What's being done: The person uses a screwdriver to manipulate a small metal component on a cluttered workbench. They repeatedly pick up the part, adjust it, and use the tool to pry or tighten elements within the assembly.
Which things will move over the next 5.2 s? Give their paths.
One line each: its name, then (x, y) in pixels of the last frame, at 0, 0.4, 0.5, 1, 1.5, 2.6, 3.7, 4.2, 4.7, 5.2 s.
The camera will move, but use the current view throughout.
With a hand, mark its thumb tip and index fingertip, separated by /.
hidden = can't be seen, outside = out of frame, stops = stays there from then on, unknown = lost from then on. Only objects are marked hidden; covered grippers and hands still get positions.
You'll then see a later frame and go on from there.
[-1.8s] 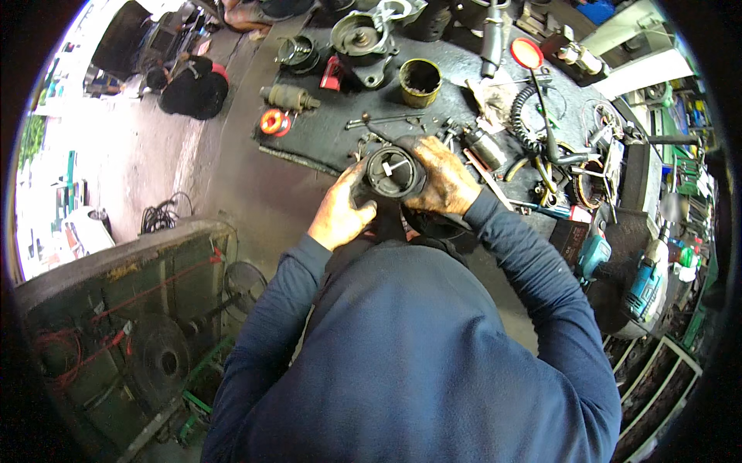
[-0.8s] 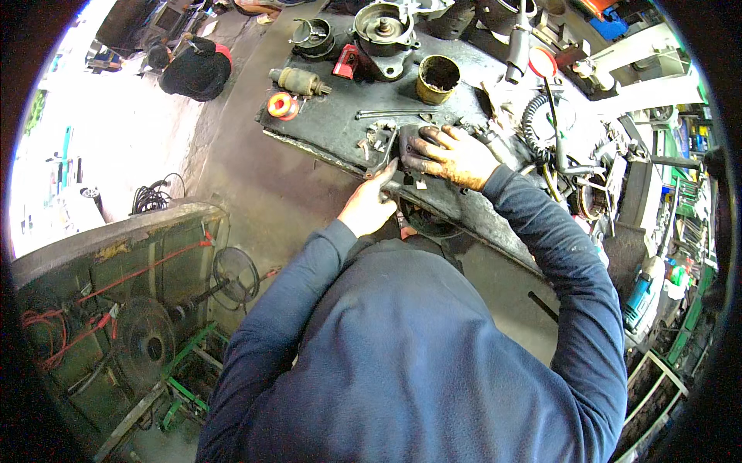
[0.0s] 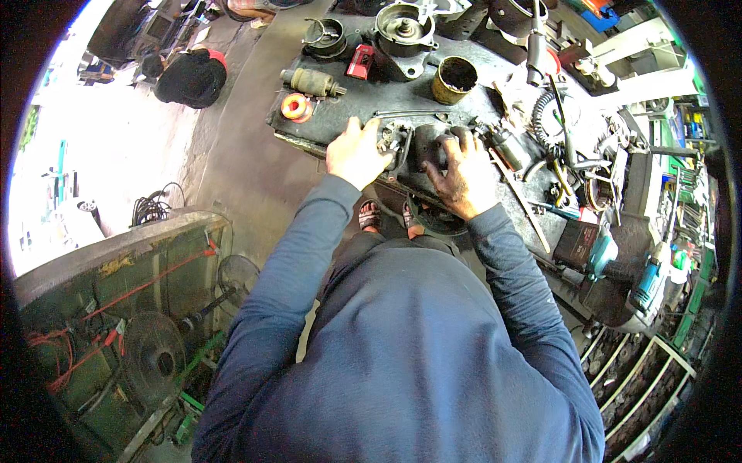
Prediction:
left hand: (387, 157)/(370, 124) (378, 147)/(375, 114) (372, 142)/(379, 113) (366, 138)/(368, 107) (353, 186)/(351, 166) (368, 169)/(396, 139) (310, 176)/(309, 149) (357, 148)/(356, 133) (358, 151)/(362, 124) (365, 157)/(385, 131)
right hand: (429, 167)/(444, 137) (440, 169)/(464, 137) (439, 171)/(465, 139) (439, 172)/(466, 142) (418, 205)/(421, 192) (454, 213)/(460, 202) (461, 127)/(459, 108) (374, 211)/(389, 178) (362, 199)/(396, 170) (366, 206)/(387, 171)

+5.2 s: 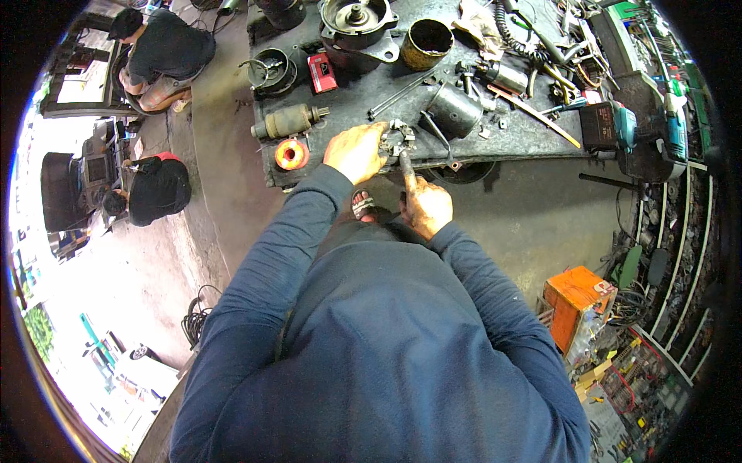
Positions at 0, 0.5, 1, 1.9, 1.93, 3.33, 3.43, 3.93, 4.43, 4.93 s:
large soldering iron: outside outside outside outside outside outside outside (520, 78) (462, 194) (461, 189)
thin solder wire: hidden hidden hidden (303, 226) (302, 226) (324, 211) (306, 159) (351, 169) (376, 178) (380, 175)
left hand: (380, 159)/(382, 124) (363, 165)/(367, 157) (398, 177)/(392, 175) (309, 252)/(306, 254) (308, 252)/(305, 255) (309, 190)/(311, 186) (314, 175)/(316, 172) (336, 190)/(333, 186) (365, 196)/(363, 196) (370, 190)/(369, 192)
right hand: (405, 201)/(405, 159) (435, 188)/(430, 175) (424, 121)/(413, 135) outside outside outside outside (545, 138)/(517, 138) (492, 231)/(506, 223) (487, 221)/(502, 216)

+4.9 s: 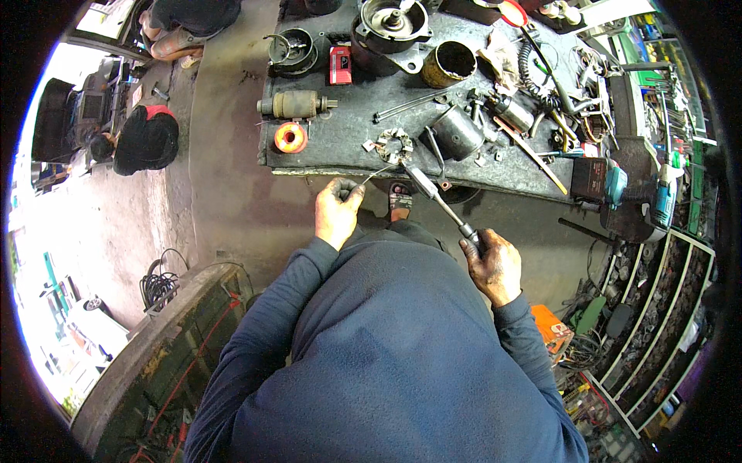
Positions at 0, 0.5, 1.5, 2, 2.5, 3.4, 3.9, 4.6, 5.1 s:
large soldering iron: (446, 208) (445, 205) (446, 201) (452, 196) (448, 188) (456, 184) (455, 188) stops
left hand: (356, 189)/(354, 191) (360, 190)/(357, 191) (366, 184)/(360, 186) stops
right hand: (463, 244)/(478, 242) (461, 240)/(481, 243) (465, 237)/(484, 237) (472, 230)/(488, 225) (475, 225)/(491, 215) (469, 219)/(491, 217) (478, 226)/(494, 217) (478, 226)/(490, 217) (477, 228)/(489, 220)

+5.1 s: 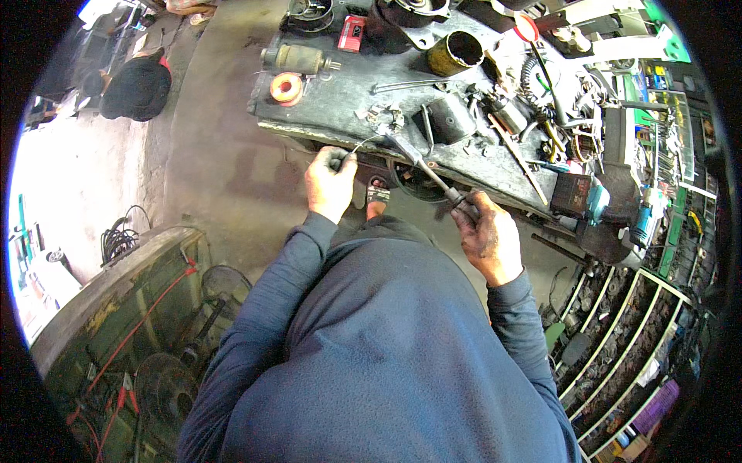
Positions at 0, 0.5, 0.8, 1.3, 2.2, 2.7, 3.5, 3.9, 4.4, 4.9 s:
left hand: (352, 156)/(346, 160) (359, 154)/(353, 158) (360, 154)/(354, 158) (362, 154)/(357, 157) (368, 154)/(360, 153) (368, 151)/(360, 152) (370, 151)/(365, 152) (367, 152)/(362, 152) (370, 149)/(363, 149) (373, 146)/(362, 142)

